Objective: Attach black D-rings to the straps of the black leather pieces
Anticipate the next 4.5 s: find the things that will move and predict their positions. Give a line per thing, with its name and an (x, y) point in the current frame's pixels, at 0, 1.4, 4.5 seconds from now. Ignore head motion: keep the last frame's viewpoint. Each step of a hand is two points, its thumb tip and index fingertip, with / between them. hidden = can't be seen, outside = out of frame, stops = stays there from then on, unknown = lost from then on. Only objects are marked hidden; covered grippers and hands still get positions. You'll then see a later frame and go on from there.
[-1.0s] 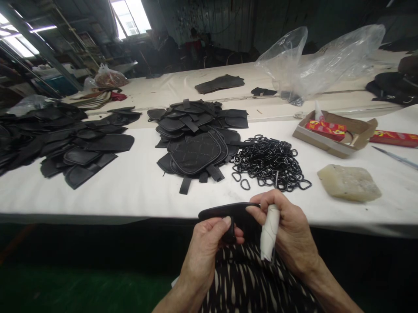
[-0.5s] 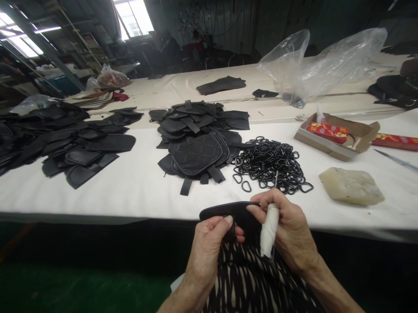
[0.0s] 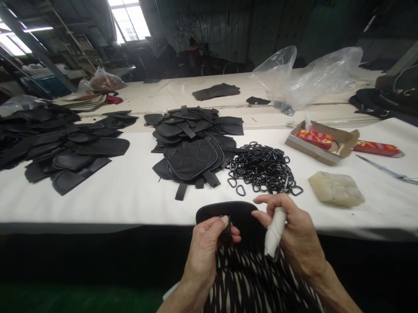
awl with white wrapped handle: (276, 230) outside hidden
black leather piece with strap: (229, 217) (222, 202) (227, 214)
left hand: (228, 215)/(234, 228) (222, 207)/(226, 207) (224, 209)/(232, 219)
right hand: (260, 212)/(270, 215) (375, 188)/(377, 202) unknown

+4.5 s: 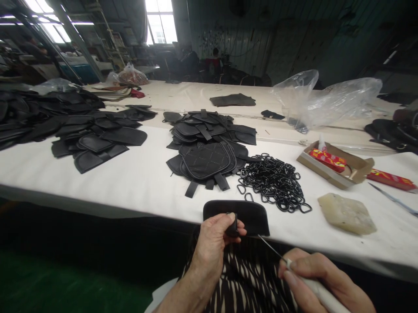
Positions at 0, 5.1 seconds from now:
black leather piece with strap: (236, 217) (196, 176)
black leather piece with strap: (206, 161) (206, 194)
left hand: (234, 212)/(240, 223) (209, 172)/(201, 178)

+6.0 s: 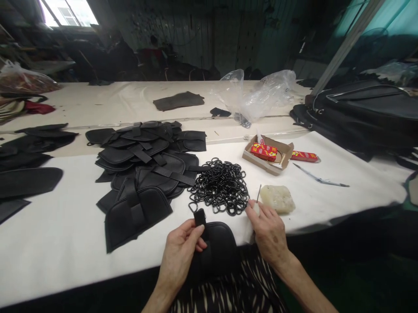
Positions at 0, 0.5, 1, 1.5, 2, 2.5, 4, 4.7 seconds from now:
awl with white wrapped handle: (256, 211) (257, 233) (244, 232) (223, 225) (223, 231) (220, 230) (205, 263) (208, 300)
black leather piece with strap: (213, 250) (211, 253) (206, 260) (200, 266) (195, 273) (192, 276) (178, 249) (184, 249)
black D-ring: hidden hidden (220, 223) (209, 224) (205, 233) (203, 239) (191, 245) hidden
left hand: (205, 225)/(207, 230) (204, 226)/(206, 237) (202, 229)/(206, 232) (200, 234)/(211, 236) (201, 240)/(212, 240) (200, 242)/(207, 247) (185, 238)/(199, 266) (189, 246)/(200, 252)
right hand: (254, 214)/(245, 209) (256, 223)/(246, 214) (225, 218)/(225, 218) (210, 217)/(211, 220) (215, 226)/(210, 229) (205, 232)/(210, 232) (198, 255)/(188, 261) (201, 282)/(188, 288)

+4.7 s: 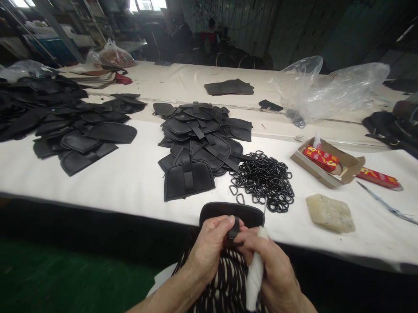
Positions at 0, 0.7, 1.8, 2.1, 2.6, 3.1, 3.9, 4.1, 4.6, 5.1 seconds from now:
awl with white wrapped handle: (257, 265) (251, 241) (253, 242) (252, 242) (251, 247) (251, 255) (256, 265) (267, 255) (269, 258) (270, 258)
black leather piece with strap: (232, 217) (231, 218) (228, 221) (228, 221) (230, 224) (232, 227) (234, 233) (231, 239) stops
left hand: (236, 216)/(244, 226) (224, 222)/(233, 223) (231, 225)/(234, 243) (232, 226)/(236, 244) (232, 231)/(236, 244) (236, 233)/(240, 245) (239, 240)/(243, 251) (239, 243)/(244, 253) (238, 242)/(239, 254) (237, 239)/(240, 253)
right hand: (247, 249)/(239, 248) (240, 228)/(243, 228) (242, 230)/(244, 232) (241, 231)/(243, 232) (240, 236)/(243, 238) (241, 242)/(242, 244) (247, 250)/(244, 249) (257, 242)/(260, 239) (252, 237)/(256, 244) (253, 237)/(260, 247)

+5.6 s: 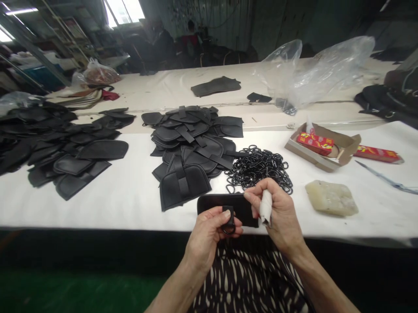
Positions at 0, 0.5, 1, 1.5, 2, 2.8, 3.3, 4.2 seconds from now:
awl with white wrapped handle: (266, 206) (273, 250) (247, 258) (238, 251) (239, 255) (265, 265) (254, 256) (244, 261)
left hand: (232, 211)/(234, 216) (229, 211)/(233, 215) (230, 212)/(228, 218) (233, 214)/(232, 219) (230, 212)/(231, 223) (231, 211)/(233, 220) (231, 214)/(234, 225) (230, 213)/(228, 227)
right hand: (248, 193)/(254, 198) (252, 227)/(255, 232) (244, 239)/(234, 234) (241, 235)/(231, 237) (240, 238)/(232, 242) (254, 246)/(249, 250) (239, 238)/(240, 241) (237, 241)/(234, 246)

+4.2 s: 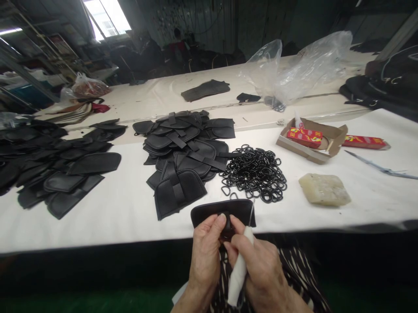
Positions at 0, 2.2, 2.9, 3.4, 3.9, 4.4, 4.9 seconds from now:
awl with white wrapped handle: (240, 263) (381, 215) (385, 222) (334, 246) (288, 238) (276, 240) (289, 268)
black D-ring: (227, 236) (230, 221) (230, 228) (231, 228) (230, 229) (230, 229) (226, 231)
left hand: (225, 216)/(224, 230) (230, 211)/(231, 207) (228, 211)/(231, 215) (229, 212)/(236, 216) (228, 213)/(235, 216) (227, 212)/(235, 217) (224, 211)/(231, 219)
right hand: (233, 244)/(230, 249) (349, 192)/(347, 204) (345, 198)/(349, 206) (301, 229)/(297, 233) (261, 222)/(260, 227) (249, 225)/(250, 232) (258, 245)/(257, 251)

